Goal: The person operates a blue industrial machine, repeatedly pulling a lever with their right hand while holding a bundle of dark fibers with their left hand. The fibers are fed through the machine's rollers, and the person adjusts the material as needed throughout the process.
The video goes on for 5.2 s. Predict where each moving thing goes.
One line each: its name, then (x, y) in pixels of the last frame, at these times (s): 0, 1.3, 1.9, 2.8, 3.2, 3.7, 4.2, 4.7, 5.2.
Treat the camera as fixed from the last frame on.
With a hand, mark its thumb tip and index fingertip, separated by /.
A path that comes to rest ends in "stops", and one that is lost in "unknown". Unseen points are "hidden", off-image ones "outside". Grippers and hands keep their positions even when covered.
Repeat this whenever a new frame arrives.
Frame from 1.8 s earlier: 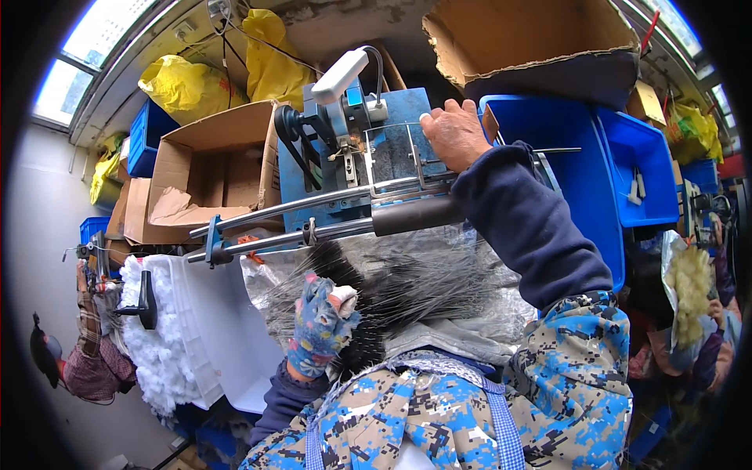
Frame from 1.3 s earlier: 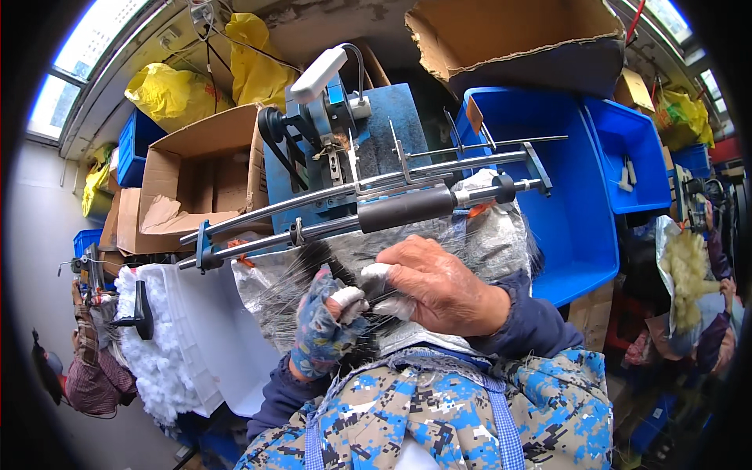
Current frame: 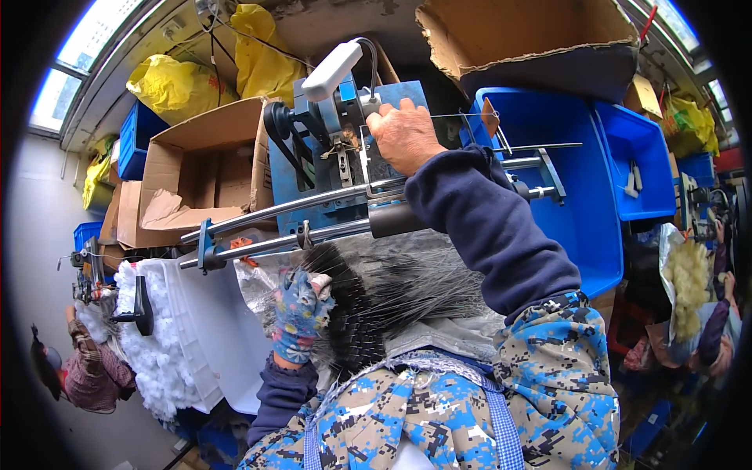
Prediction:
sliding metal carriage with black grip: (414, 217) (397, 218) (418, 214) stops
thin dark bristle: (435, 116) (411, 117) (432, 114) hidden hidden hidden hidden hidden hidden
thin dark bristle: hidden hidden hidden (368, 295) (543, 117) (438, 122) (437, 125) (435, 114) (428, 114)
left hand: (327, 297)/(326, 277) (348, 302)/(349, 287) (341, 304)/(334, 284) (353, 307)/(346, 288) (347, 307)/(347, 295) (328, 294)/(315, 273) (330, 301)/(321, 280) (340, 301)/(337, 281) (347, 290)/(353, 281)
right hand: (383, 134)/(381, 130) (380, 164)/(395, 127) (403, 163)/(411, 133) (379, 303)/(363, 290) (512, 156)/(484, 153) (387, 133)/(386, 130) (386, 135)/(386, 133) (391, 131)/(385, 124) (396, 163)/(409, 130)

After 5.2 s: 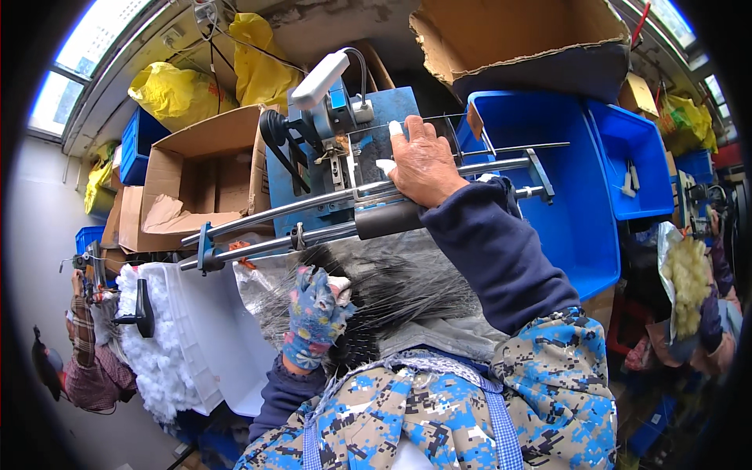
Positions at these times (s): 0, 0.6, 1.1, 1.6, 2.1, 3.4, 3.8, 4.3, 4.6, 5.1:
sliding metal carriage with black grip: (401, 217) (385, 221) (405, 218) stops
thin dark bristle: (416, 119) (399, 122) (413, 120) hidden hidden hidden hidden hidden hidden hidden
thin dark bristle: hidden hidden hidden (364, 294) (393, 124) (423, 120) stops
left hand: (340, 292)/(345, 282) (331, 303)/(330, 287) (333, 305)/(329, 285) (348, 312)/(340, 290) (317, 297)/(318, 280) (334, 299)/(336, 286) (338, 298)/(340, 286) (340, 297)/(341, 286) (339, 304)/(341, 287) (340, 303)/(340, 287)
right hand: (386, 167)/(398, 134) (375, 171)/(387, 136) (425, 132)/(421, 126) (375, 300)/(357, 279) (402, 135)/(392, 131) (380, 137)/(375, 134) (378, 137)/(375, 134) (376, 138)/(374, 135) (374, 137)/(372, 134) (371, 134)/(368, 134)

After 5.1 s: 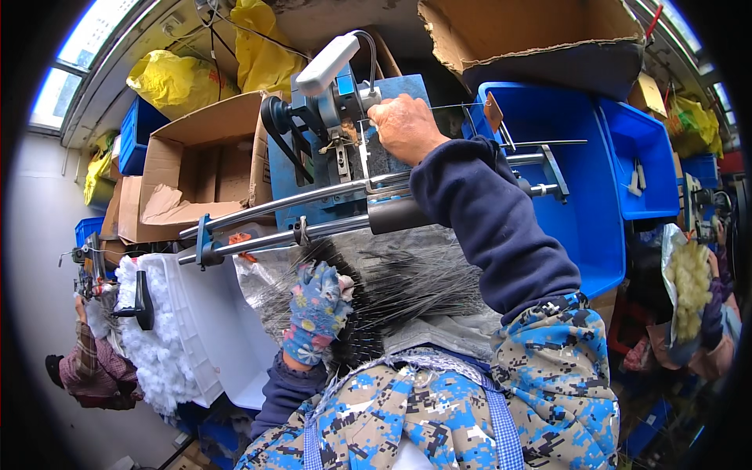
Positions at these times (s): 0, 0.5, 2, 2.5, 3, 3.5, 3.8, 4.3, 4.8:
thin dark bristle: hidden hidden hidden hidden (409, 105) (435, 109) (432, 109) (433, 110) (439, 108)
left hand: (345, 298)/(345, 281) (342, 298)/(340, 277) (317, 296)/(308, 275) (332, 291)/(323, 275) (310, 286)/(305, 264) (325, 288)/(320, 273) (334, 286)/(340, 274) (346, 288)/(351, 277) (353, 292)/(360, 282)
right hand: (381, 123)/(377, 122) (405, 155)/(418, 122) (428, 117)/(433, 96) (425, 266)/(411, 245) (417, 115)/(403, 107) (386, 126)/(381, 122) (383, 126)/(380, 124) (382, 127)/(380, 126) (390, 125)/(391, 121)

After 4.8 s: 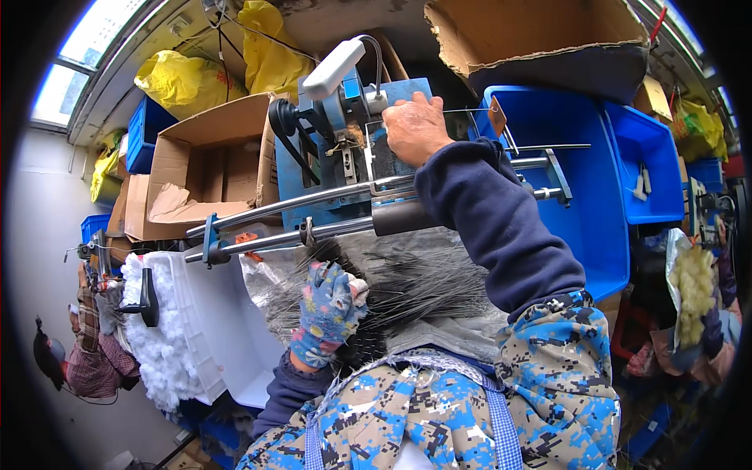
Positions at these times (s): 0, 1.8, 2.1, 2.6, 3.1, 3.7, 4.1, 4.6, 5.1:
thin dark bristle: hidden hidden hidden (532, 83) (436, 113) stops
left hand: (356, 294)/(362, 284) (333, 302)/(328, 280) (315, 295)/(319, 280) (329, 283)/(324, 268) (324, 287)/(324, 275) (334, 288)/(333, 274) (340, 286)/(338, 275) (343, 288)/(342, 276) (345, 287)/(344, 276)
right hand: (393, 129)/(394, 125) (443, 125)/(441, 123) (444, 258)/(433, 244) (496, 124)/(477, 102) (390, 128)/(385, 123) stops

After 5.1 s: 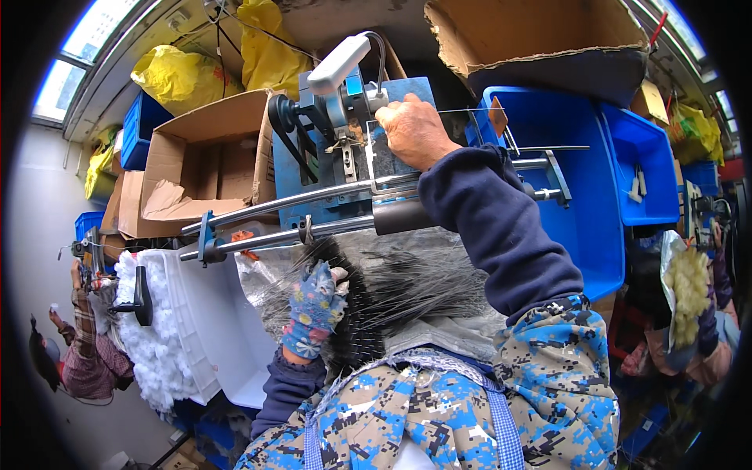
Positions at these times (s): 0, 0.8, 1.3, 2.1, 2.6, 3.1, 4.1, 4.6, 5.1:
sliding metal carriage with black grip: (419, 215) (419, 215) (422, 215) (355, 224) (423, 211) stops
thin dark bristle: (438, 112) (437, 111) (437, 112) (379, 118) (428, 113) hidden hidden hidden hidden
left hand: (344, 285)/(344, 274) (348, 286)/(347, 273) (338, 289)/(339, 272) (336, 292)/(335, 278) (330, 288)/(326, 275) (310, 281)/(302, 269) (314, 278)/(312, 268) (333, 285)/(332, 274) (339, 282)/(339, 275)
right hand: (390, 126)/(387, 124) (386, 127)/(382, 126) (402, 135)/(406, 116) (346, 168)/(364, 127) (437, 120)/(439, 105) (400, 266)/(391, 252) (389, 130)/(384, 127) (394, 126)/(391, 120) (404, 157)/(418, 121)

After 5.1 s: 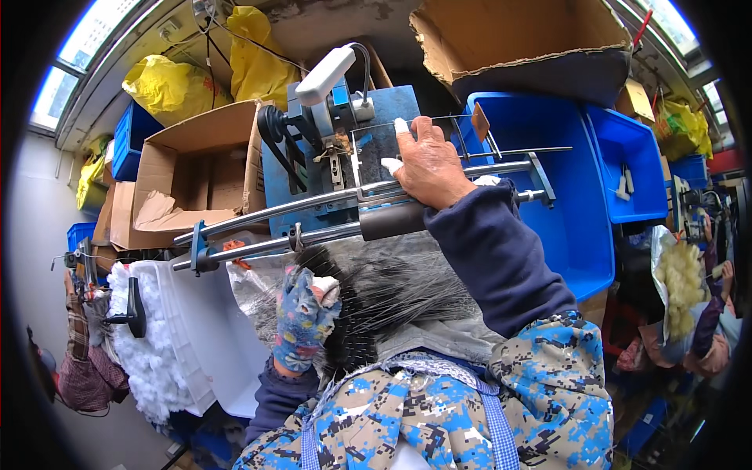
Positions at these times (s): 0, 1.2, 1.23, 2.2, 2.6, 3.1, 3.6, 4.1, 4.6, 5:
sliding metal carriage with black grip: (405, 219) (404, 220) (404, 220) (404, 220) (404, 220) (404, 220) (403, 220) (392, 221) (365, 227) (403, 218)
thin dark bristle: (417, 119) (407, 152) (408, 170) hidden hidden hidden hidden hidden hidden hidden
thin dark bristle: hidden hidden hidden (427, 119) (427, 122) (425, 122) (415, 119) (406, 121) (381, 126) (409, 121)
left hand: (330, 289)/(329, 281) (299, 295)/(295, 286) (291, 296)/(289, 288) (303, 290)/(295, 275) (311, 287)/(308, 276) (316, 292)/(310, 278) (312, 301)/(303, 280) (335, 302)/(331, 283) (325, 300)/(319, 286) (335, 304)/(329, 283)
right hand: (389, 165)/(402, 129) (443, 166)/(440, 169) (446, 182)/(445, 187) (380, 134)/(376, 130) (381, 136)/(378, 131) (376, 135)/(373, 133) (392, 162)/(402, 131) (381, 168)/(392, 131) (356, 175)/(367, 133) (417, 131)/(419, 111)

